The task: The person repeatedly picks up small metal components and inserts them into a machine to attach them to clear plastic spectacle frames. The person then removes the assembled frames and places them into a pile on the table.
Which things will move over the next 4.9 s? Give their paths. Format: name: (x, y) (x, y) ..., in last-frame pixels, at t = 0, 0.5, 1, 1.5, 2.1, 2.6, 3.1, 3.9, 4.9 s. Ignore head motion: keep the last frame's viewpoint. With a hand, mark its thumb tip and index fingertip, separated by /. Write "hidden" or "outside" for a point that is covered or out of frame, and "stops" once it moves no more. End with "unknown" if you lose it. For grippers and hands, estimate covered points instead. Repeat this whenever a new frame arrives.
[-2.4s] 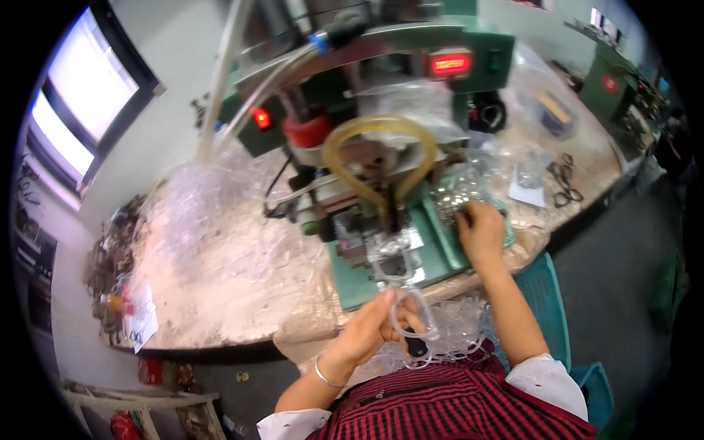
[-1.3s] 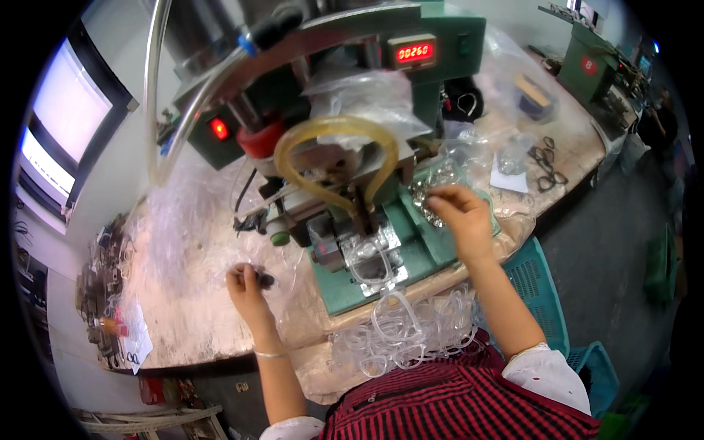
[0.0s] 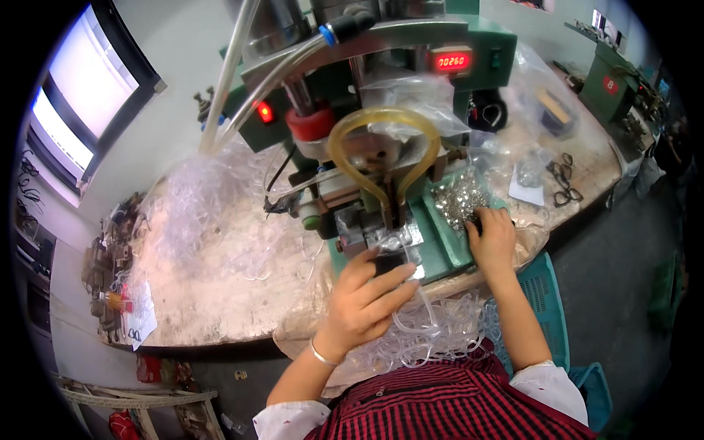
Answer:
clear plastic spectacle frame: (408, 289) (397, 272) (397, 272) (397, 272) hidden hidden hidden hidden hidden
clear plastic spectacle frame: hidden hidden hidden hidden (411, 262) (393, 289) (419, 280) (419, 280) hidden
left hand: (403, 298)/(414, 282) (266, 242)/(255, 238) (241, 234)/(238, 231) (238, 260)/(265, 250) (380, 269)/(390, 282) (408, 265)/(415, 276) (268, 265)/(257, 258) (250, 236)/(255, 234) (394, 263)/(402, 273)
right hand: (471, 224)/(477, 215) (441, 211)/(444, 205) (445, 232)/(443, 224) (383, 224)/(391, 194) (458, 241)/(464, 226) (447, 216)/(446, 206) (451, 210)/(451, 201) (423, 228)/(423, 209) (456, 227)/(461, 220)

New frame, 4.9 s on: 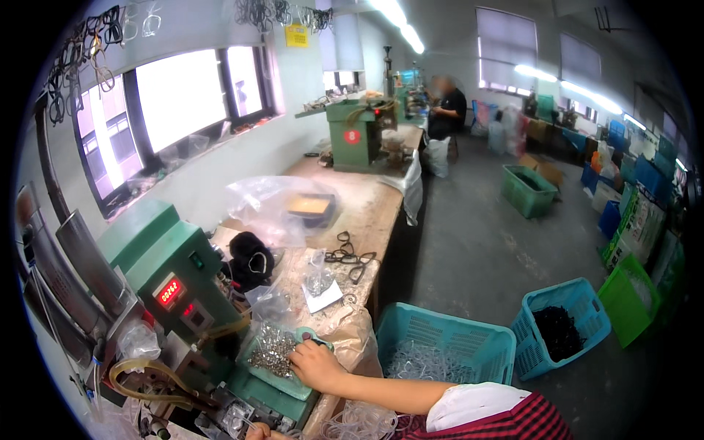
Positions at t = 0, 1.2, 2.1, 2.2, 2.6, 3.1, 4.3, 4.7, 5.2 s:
clear plastic spectacle frame: (248, 425) (264, 431) hidden hidden hidden hidden hidden hidden hidden
clear plastic spectacle frame: hidden hidden hidden hidden outside outside (279, 437) stops
left hand: (259, 427)/(271, 430) outside unknown
right hand: (294, 367)/(294, 359) (262, 364)/(259, 359) (228, 407)/(214, 376) (224, 412)/(211, 380) (230, 409)/(221, 381) (235, 406)/(224, 386) (306, 359)/(301, 348) (283, 353)/(284, 350) (279, 347)/(276, 343)

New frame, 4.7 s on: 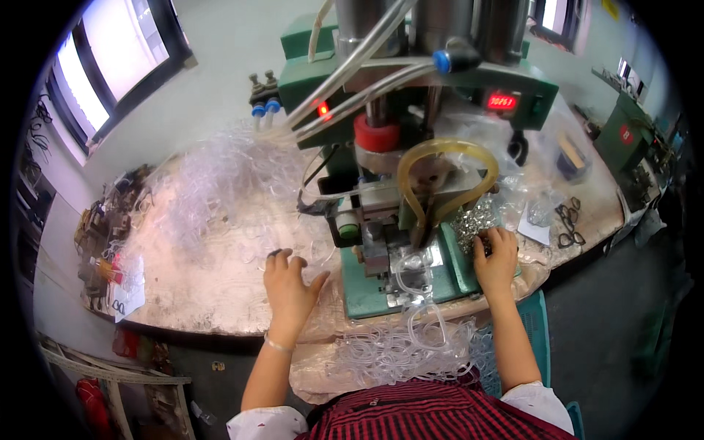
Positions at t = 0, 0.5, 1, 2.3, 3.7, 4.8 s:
clear plastic spectacle frame: hidden hidden (273, 237) (418, 297) (415, 302) hidden
left hand: (316, 273)/(307, 270) (225, 246)/(222, 255) (268, 240)/(260, 248) (436, 323)/(432, 318) (294, 255)/(305, 259) (411, 273)/(415, 288)
right hand: (481, 239)/(484, 238) (481, 231)/(481, 226) (449, 246)/(450, 236) (480, 256)/(488, 247) (429, 247)/(445, 221) (476, 262)/(485, 256)

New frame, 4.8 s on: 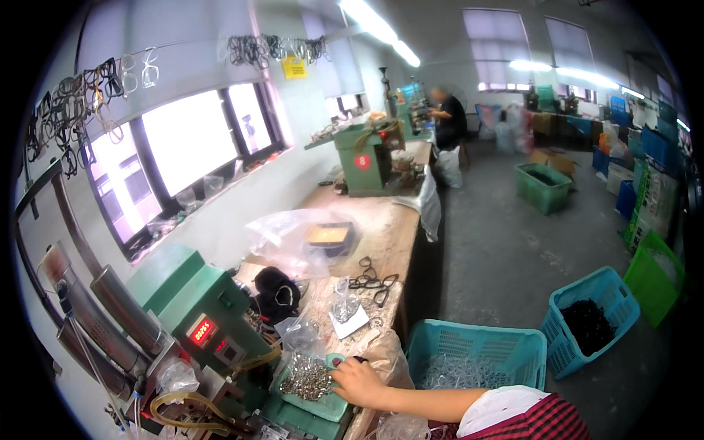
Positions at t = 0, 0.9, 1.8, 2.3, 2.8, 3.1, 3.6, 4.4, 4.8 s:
clear plastic spectacle frame: hidden outside (287, 439) (287, 439) hidden hidden hidden hidden hidden
right hand: (335, 389)/(335, 379) (319, 369)/(320, 366) (301, 391)/(296, 386) (298, 415)/(291, 408) (271, 433)/(260, 406) (287, 403)/(272, 383) (321, 389)/(320, 383) (317, 381)/(315, 378) (278, 418)/(269, 402)

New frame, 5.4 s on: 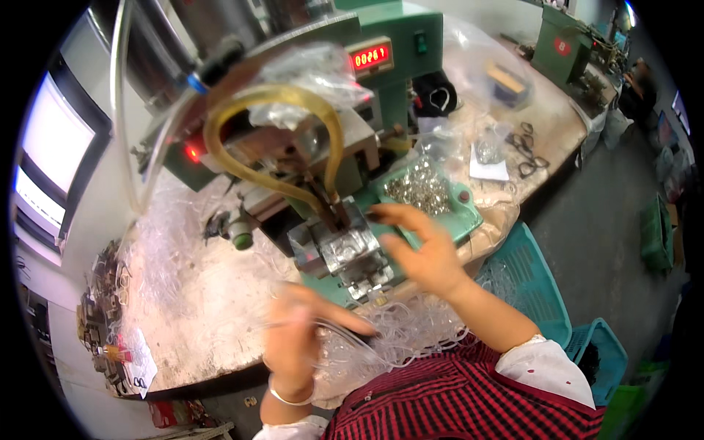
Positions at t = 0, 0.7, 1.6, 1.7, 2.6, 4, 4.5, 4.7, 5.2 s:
clear plastic spectacle frame: (331, 331) (366, 289) (356, 269) (356, 269) hidden hidden hidden hidden hidden
clear plastic spectacle frame: hidden hidden hidden hidden (215, 291) (370, 288) (370, 288) (370, 288) hidden
clear plastic spectacle frame: hidden hidden hidden hidden hidden hidden (245, 261) (262, 272) (325, 286)
left hand: (295, 303)/(316, 303) (365, 273)/(382, 287) (239, 283)/(236, 278) (237, 281)/(236, 276) (214, 279)/(229, 263) (246, 229)/(243, 232) (244, 260)/(239, 266) (253, 270)/(248, 277) (319, 318)/(329, 315)
right hand: (388, 238)/(384, 208) (436, 231)/(439, 227) (444, 233)/(444, 225) (422, 237)/(421, 228) (365, 249)/(369, 206) (418, 204)/(416, 196) (391, 219)/(389, 205) (366, 229)/(372, 203) (377, 236)/(376, 201)

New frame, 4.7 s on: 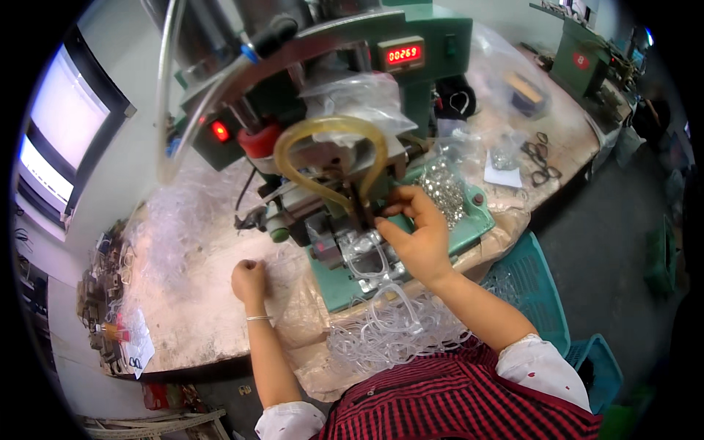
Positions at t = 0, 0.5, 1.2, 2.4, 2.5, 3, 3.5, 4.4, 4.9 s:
clear plastic spectacle frame: (268, 264) (339, 279) (261, 256) (381, 286) (381, 286) (381, 286) (381, 286) hidden hidden
clear plastic spectacle frame: hidden hidden hidden hidden hidden hidden (262, 258) (380, 274) (384, 284)
left hand: (259, 261)/(255, 268) (330, 312)/(340, 308) (246, 278)/(254, 257) (345, 321)/(345, 305) (267, 304)/(255, 288) (247, 248)/(239, 249) (260, 264)/(253, 262) (426, 329)/(396, 317) (396, 342)/(370, 317)
right hand: (380, 225)/(388, 200) (392, 233)/(392, 198) (363, 235)/(368, 233) (439, 207)/(444, 203) (447, 206)/(450, 202) (442, 199)/(441, 193) (412, 224)/(410, 212) (446, 198)/(451, 193) (417, 193)/(419, 188)

